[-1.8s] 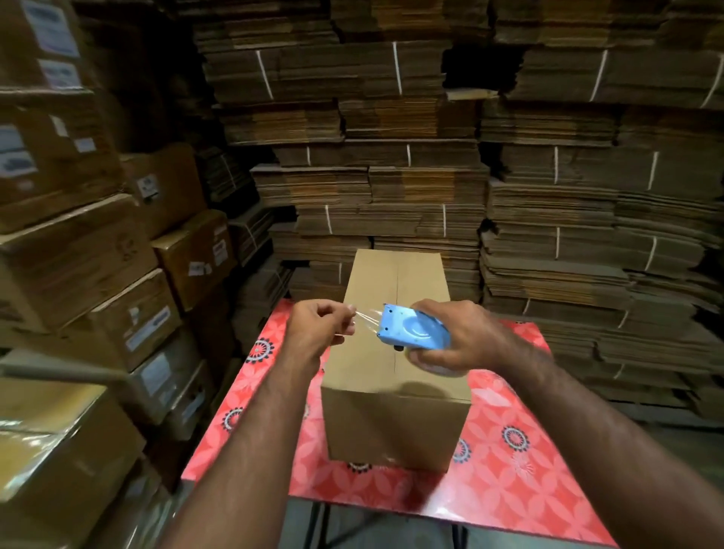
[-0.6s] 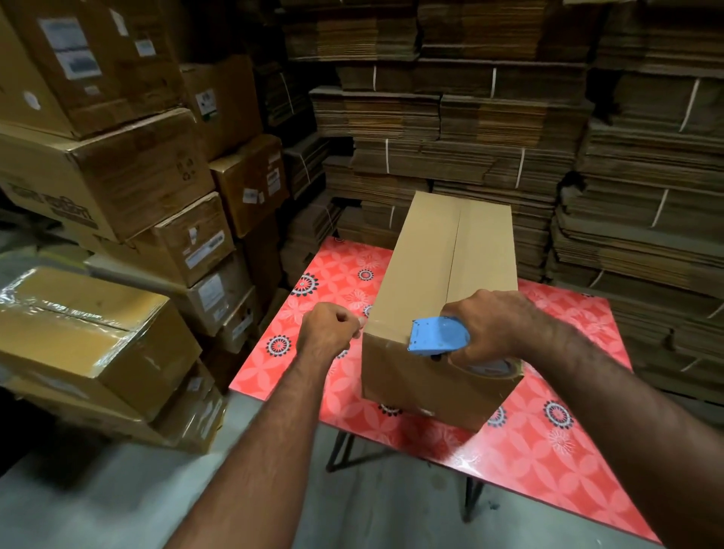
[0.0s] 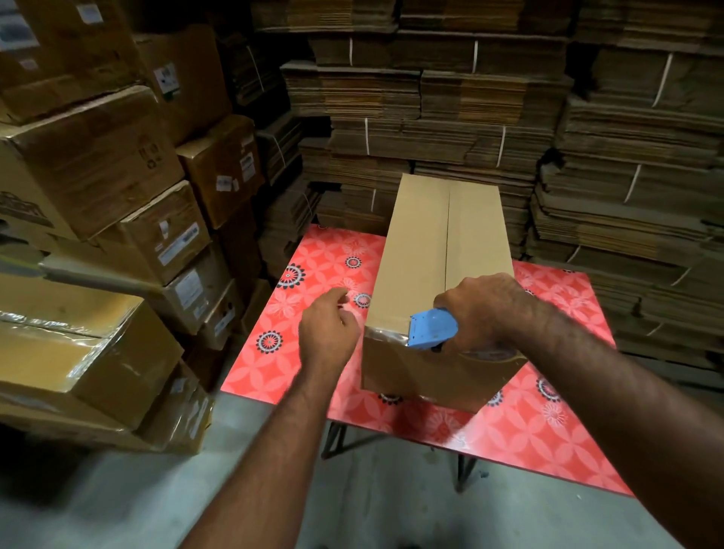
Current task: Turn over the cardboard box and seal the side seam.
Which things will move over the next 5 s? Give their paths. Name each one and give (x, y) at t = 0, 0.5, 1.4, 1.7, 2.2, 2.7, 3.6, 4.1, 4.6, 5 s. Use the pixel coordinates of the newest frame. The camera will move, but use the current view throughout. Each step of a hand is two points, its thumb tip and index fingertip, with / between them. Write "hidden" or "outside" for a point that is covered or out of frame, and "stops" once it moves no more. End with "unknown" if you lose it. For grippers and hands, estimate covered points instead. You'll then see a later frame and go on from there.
long brown cardboard box: (441, 283) (442, 283) (437, 276) (434, 276) (439, 276) (439, 276) (442, 277) (442, 278) (444, 277) (454, 275)
blue tape dispenser: (441, 331) (435, 329) (446, 312) (453, 318) (481, 316) (509, 331) (564, 343) (575, 342) (584, 361) (596, 367)
left hand: (344, 310)/(345, 289) (375, 371)/(381, 320) (369, 354)/(388, 312) (370, 354)/(386, 310) (384, 357)/(410, 318) (382, 342)/(401, 307) (416, 348)/(441, 301) (446, 364)/(478, 311) (465, 366)/(478, 312) (501, 373)/(512, 338)
right hand: (434, 346)/(444, 314) (435, 342)/(436, 306) (434, 327)/(421, 283) (443, 327)/(427, 291) (460, 332)/(436, 288) (481, 336)/(456, 296) (527, 355)/(500, 302) (535, 351)/(508, 299) (548, 370)/(524, 319) (556, 375)/(532, 321)

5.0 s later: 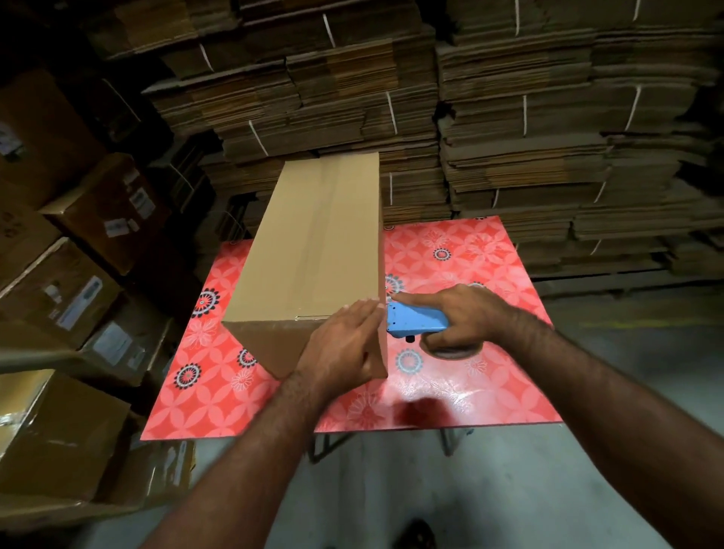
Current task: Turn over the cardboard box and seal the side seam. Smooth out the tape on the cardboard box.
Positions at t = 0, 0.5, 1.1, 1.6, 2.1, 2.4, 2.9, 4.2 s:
long brown cardboard box: (317, 263) (326, 256) (318, 261) (312, 263) (313, 258) (315, 256) (301, 261) (262, 262)
blue tape dispenser: (427, 323) (421, 324) (430, 324) (418, 322) (453, 333) (464, 345) (442, 354) (442, 354)
left hand: (359, 351)/(377, 310) (343, 353)/(377, 309) (346, 345)/(382, 299) (349, 346)/(377, 307) (348, 344)/(367, 316) (357, 338)/(366, 316) (360, 351)/(377, 291) (211, 322)/(219, 336)
right hand: (424, 335)/(396, 288) (411, 336)/(394, 295) (427, 333)/(404, 288) (420, 333)/(401, 297) (450, 348)/(465, 320) (453, 362)/(457, 330) (415, 305)/(417, 294) (207, 336)/(222, 317)

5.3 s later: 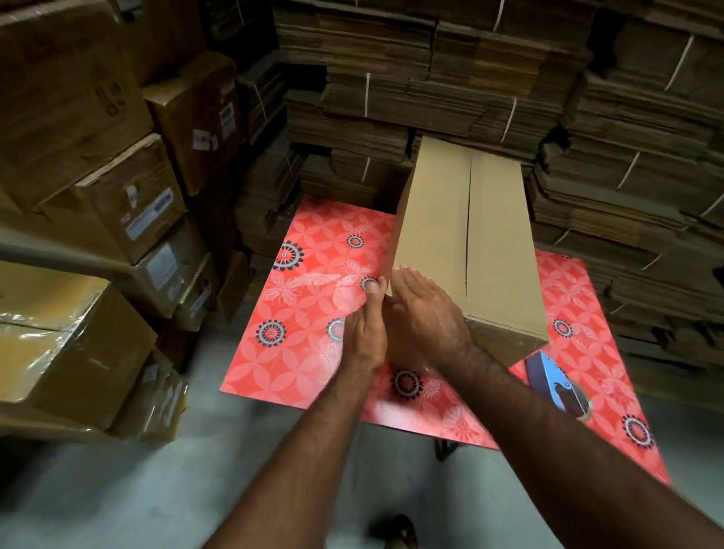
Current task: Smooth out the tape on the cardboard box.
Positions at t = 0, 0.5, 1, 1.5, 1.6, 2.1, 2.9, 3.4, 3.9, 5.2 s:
long brown cardboard box: (466, 255) (463, 257) (474, 262) (477, 262) (478, 262) (482, 263) (485, 262) (490, 263) stops
left hand: (372, 279)/(388, 279) (355, 262)/(386, 270) (405, 281)/(413, 269) (425, 308)/(432, 285) (425, 311)/(439, 286) (451, 313)/(451, 288) (435, 321)/(458, 290) (448, 343)/(471, 304) (457, 348)/(484, 309) (513, 356)/(543, 323)
right hand: (390, 306)/(397, 271) (387, 308)/(396, 269) (413, 307)/(423, 283) (462, 313)/(467, 292) (463, 316)/(468, 293) (477, 320)/(485, 297) (496, 330)/(512, 302) (523, 330)/(528, 311) (542, 348)/(559, 313) (524, 372)/(553, 331)

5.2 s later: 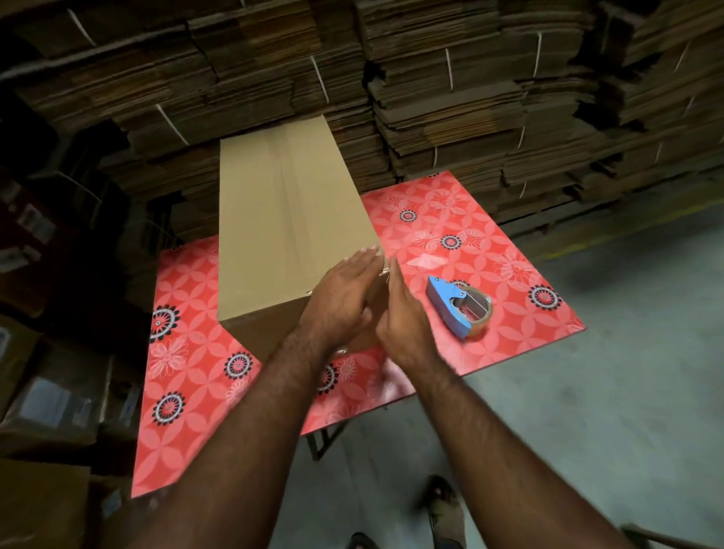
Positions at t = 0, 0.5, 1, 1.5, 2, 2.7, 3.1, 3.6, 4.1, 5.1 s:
long brown cardboard box: (296, 235) (296, 233) (297, 239) (296, 242) (292, 238) (295, 242) (310, 252) (326, 254) (271, 219) (234, 239)
left hand: (353, 311)/(375, 262) (348, 294)/(376, 260) (360, 289)/(378, 261) (358, 293)/(381, 263) (338, 295)/(342, 269) (253, 270)/(239, 248) (260, 298)/(255, 293) (272, 229)/(260, 232) (269, 190)/(230, 186) (211, 234)/(190, 258)
right hand: (385, 314)/(395, 263) (362, 306)/(395, 274) (357, 335)/(395, 289) (371, 300)/(379, 257) (376, 269)/(386, 240) (368, 255)/(383, 236) (383, 270)/(383, 248) (373, 209)/(386, 211) (304, 243)/(319, 241) (262, 183)/(278, 176)

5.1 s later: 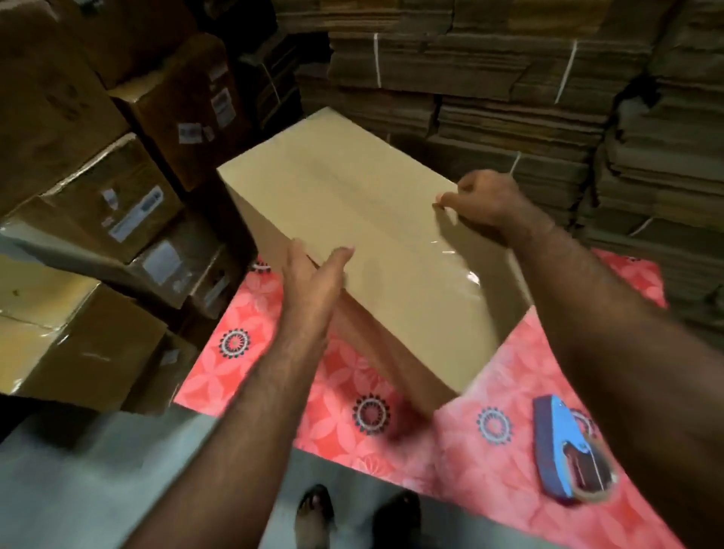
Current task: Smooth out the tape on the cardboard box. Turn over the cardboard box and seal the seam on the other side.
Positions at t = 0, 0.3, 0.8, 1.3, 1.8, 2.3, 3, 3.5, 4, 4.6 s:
long brown cardboard box: (373, 249) (463, 271) (471, 335) (475, 309) (475, 302) (477, 311) (471, 314) stops
blue tape dispenser: (569, 451) (569, 451) (569, 451) (569, 451) (549, 432) (575, 433) (518, 428) (475, 437) (544, 393) (517, 326)
left hand: (355, 242)/(322, 244) (397, 245)/(392, 218) (369, 371)/(371, 331) (400, 334)/(396, 302) (398, 334)/(393, 300) (411, 349)/(383, 300) (517, 458)/(528, 505) (425, 513)/(425, 540) (565, 482)/(545, 495) (458, 345)/(457, 358)
right hand: (438, 198)/(458, 193) (524, 275)/(533, 273) (527, 457)/(561, 415) (549, 384)/(573, 349) (566, 464)/(587, 452) (604, 492)/(648, 454) outside outside outside/(628, 513) (574, 466)/(596, 364)

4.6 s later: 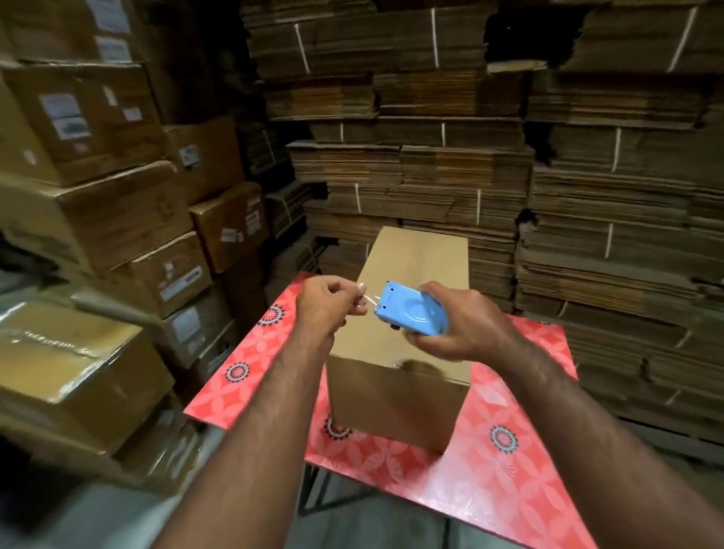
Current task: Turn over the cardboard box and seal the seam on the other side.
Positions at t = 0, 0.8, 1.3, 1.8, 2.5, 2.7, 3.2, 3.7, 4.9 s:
long brown cardboard box: (404, 340) (404, 340) (404, 340) (404, 340) (402, 318) (406, 319) (407, 319) (406, 318) (395, 312)
blue tape dispenser: (412, 310) (370, 342) (356, 344) (348, 345) (342, 343) (359, 337) (391, 339) (409, 335) (449, 339)
left hand: (362, 289)/(362, 295) (323, 334)/(321, 345) (324, 344)/(324, 352) (298, 347)/(300, 341) (332, 377)/(340, 342) (325, 364)/(342, 334) (332, 368)/(348, 338) (345, 384)/(365, 345) (357, 380)/(381, 339)
right hand: (410, 334)/(419, 292) (374, 357)/(366, 320) (360, 361)/(360, 327) (356, 363)/(359, 335) (357, 364)/(362, 336) (373, 357)/(371, 322) (401, 356)/(402, 337) (414, 352)/(398, 318) (451, 357)/(435, 319)

